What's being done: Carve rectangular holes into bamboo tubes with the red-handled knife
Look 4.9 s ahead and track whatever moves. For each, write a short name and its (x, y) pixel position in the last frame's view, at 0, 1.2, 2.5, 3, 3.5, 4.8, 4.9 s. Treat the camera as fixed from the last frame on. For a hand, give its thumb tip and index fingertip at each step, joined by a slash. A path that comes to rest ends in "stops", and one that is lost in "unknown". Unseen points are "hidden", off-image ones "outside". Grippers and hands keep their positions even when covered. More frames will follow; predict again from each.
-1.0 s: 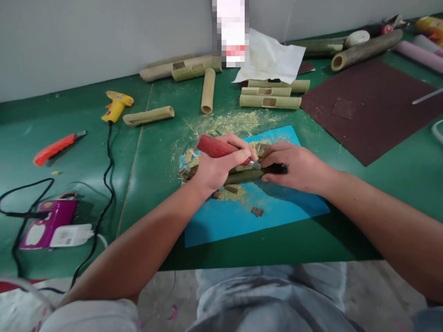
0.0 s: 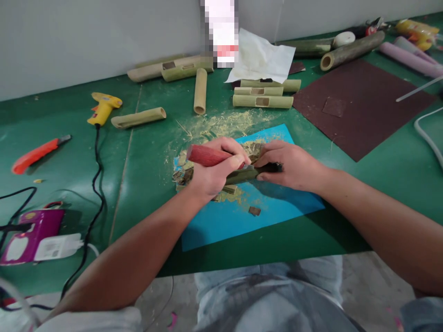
left hand: (242, 157)/(242, 166) (238, 154)/(240, 167) (232, 168)/(236, 158) (241, 170)/(237, 167) (242, 165)/(239, 164) (256, 163)/(249, 168) (255, 161)/(247, 166)

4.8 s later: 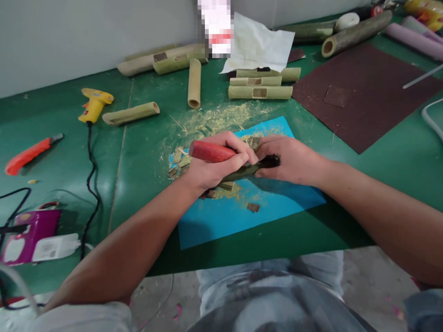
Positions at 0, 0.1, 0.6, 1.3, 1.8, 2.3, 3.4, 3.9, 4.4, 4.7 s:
red-handled carving knife: (217, 153) (216, 153) (210, 155) (201, 157) (200, 154) (193, 145) (190, 166) (203, 189) (201, 181) (200, 176)
dark green bamboo tube: (237, 173) (237, 173) (236, 173) (236, 173) (236, 173) (234, 174) (238, 178) (242, 182) (244, 179) (243, 177)
left hand: (254, 157)/(246, 163) (252, 156)/(245, 161) (248, 154)/(240, 164) (238, 153)/(230, 166) (234, 155)/(232, 166) (230, 149)/(227, 156) (220, 168)/(224, 155) (234, 181)/(238, 180) (240, 177)/(238, 178) (238, 172)/(238, 177)
right hand: (255, 174)/(259, 168) (256, 174)/(259, 168) (255, 173)/(256, 169) (255, 173)/(257, 169) (257, 174)/(257, 168) (260, 173)/(261, 169) (259, 173)/(253, 170) (255, 177)/(250, 175) (253, 177)/(247, 174) (252, 175)/(246, 173)

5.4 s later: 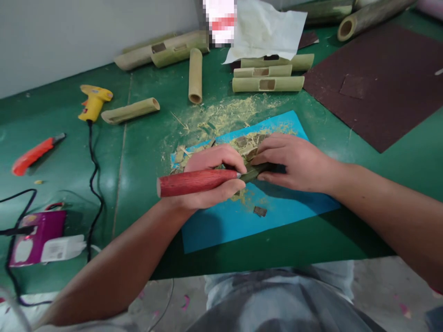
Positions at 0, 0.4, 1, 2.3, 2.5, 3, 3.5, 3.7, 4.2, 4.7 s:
red-handled carving knife: (202, 182) (201, 174) (203, 172) (192, 181) (192, 183) (188, 182) (195, 177) (197, 176) (191, 172) (191, 179)
left hand: (252, 182)/(245, 177) (251, 175)/(248, 175) (253, 170)/(248, 176) (238, 167)/(234, 183) (235, 167)/(233, 182) (232, 165)/(232, 181) (245, 166)/(239, 177) (248, 167)/(241, 178) (237, 164)/(233, 181) (232, 167)/(230, 183)

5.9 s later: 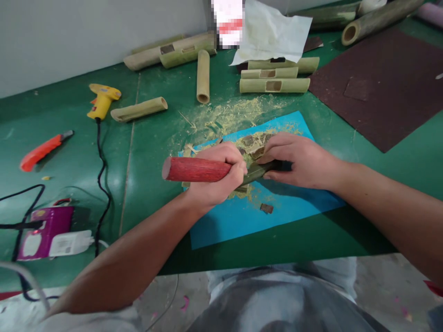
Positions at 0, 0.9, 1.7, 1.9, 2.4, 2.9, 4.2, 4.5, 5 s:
red-handled carving knife: (201, 170) (195, 171) (202, 178) (200, 180) (200, 179) (199, 174) (193, 176) (190, 179) (198, 179)
left hand: (244, 162)/(242, 179) (242, 159)/(240, 173) (246, 168)/(242, 182) (242, 167)/(243, 180) (242, 166)/(241, 179) (241, 163)/(242, 177) (237, 162)/(233, 180) (238, 162)/(238, 176) (239, 165)/(238, 181)
right hand: (263, 174)/(260, 170) (266, 175)/(262, 166) (273, 170)/(272, 164) (273, 172)/(272, 164) (267, 172)/(267, 166) (261, 175)/(262, 169) stops

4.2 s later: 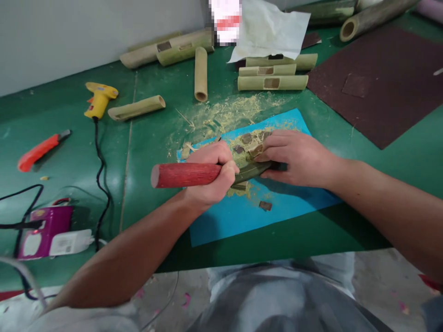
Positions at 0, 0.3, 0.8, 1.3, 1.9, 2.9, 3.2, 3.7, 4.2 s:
red-handled carving knife: (192, 174) (189, 177) (197, 177) (196, 174) (193, 174) (206, 155) (210, 152) (220, 125) (227, 122)
dark green bamboo tube: (244, 172) (244, 172) (247, 172) (247, 172) (245, 172) (245, 164) (246, 164) (243, 159) (246, 158)
left hand: (235, 160)/(232, 177) (237, 160)/(237, 174) (238, 163)/(237, 179) (241, 160)/(239, 175) (236, 161)/(234, 178) (239, 143)/(235, 160) (239, 142)/(234, 159) (246, 124)/(238, 145) (245, 123)/(237, 142)
right hand: (259, 173)/(260, 167) (259, 172)/(259, 167) (260, 173)/(260, 168) (260, 172)/(260, 169) (260, 173)/(260, 167) (261, 171)/(268, 170) (255, 170)/(259, 168) (252, 167)/(254, 164) (248, 167)/(251, 164)

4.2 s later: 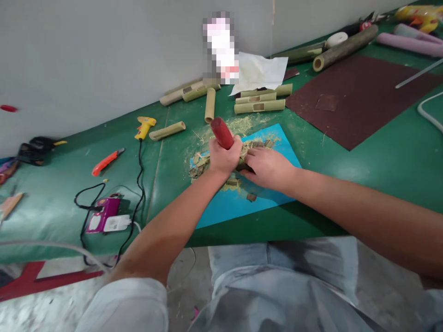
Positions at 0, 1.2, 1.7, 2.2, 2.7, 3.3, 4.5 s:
red-handled carving knife: (224, 136) (211, 139) (209, 140) (220, 141) (218, 135) (215, 132) (209, 136)
left hand: (238, 136)/(231, 150) (235, 129)/(230, 150) (233, 132)/(229, 150) (239, 135)/(231, 152) (234, 134)/(230, 147) (232, 132)/(225, 147) (230, 129)/(227, 147)

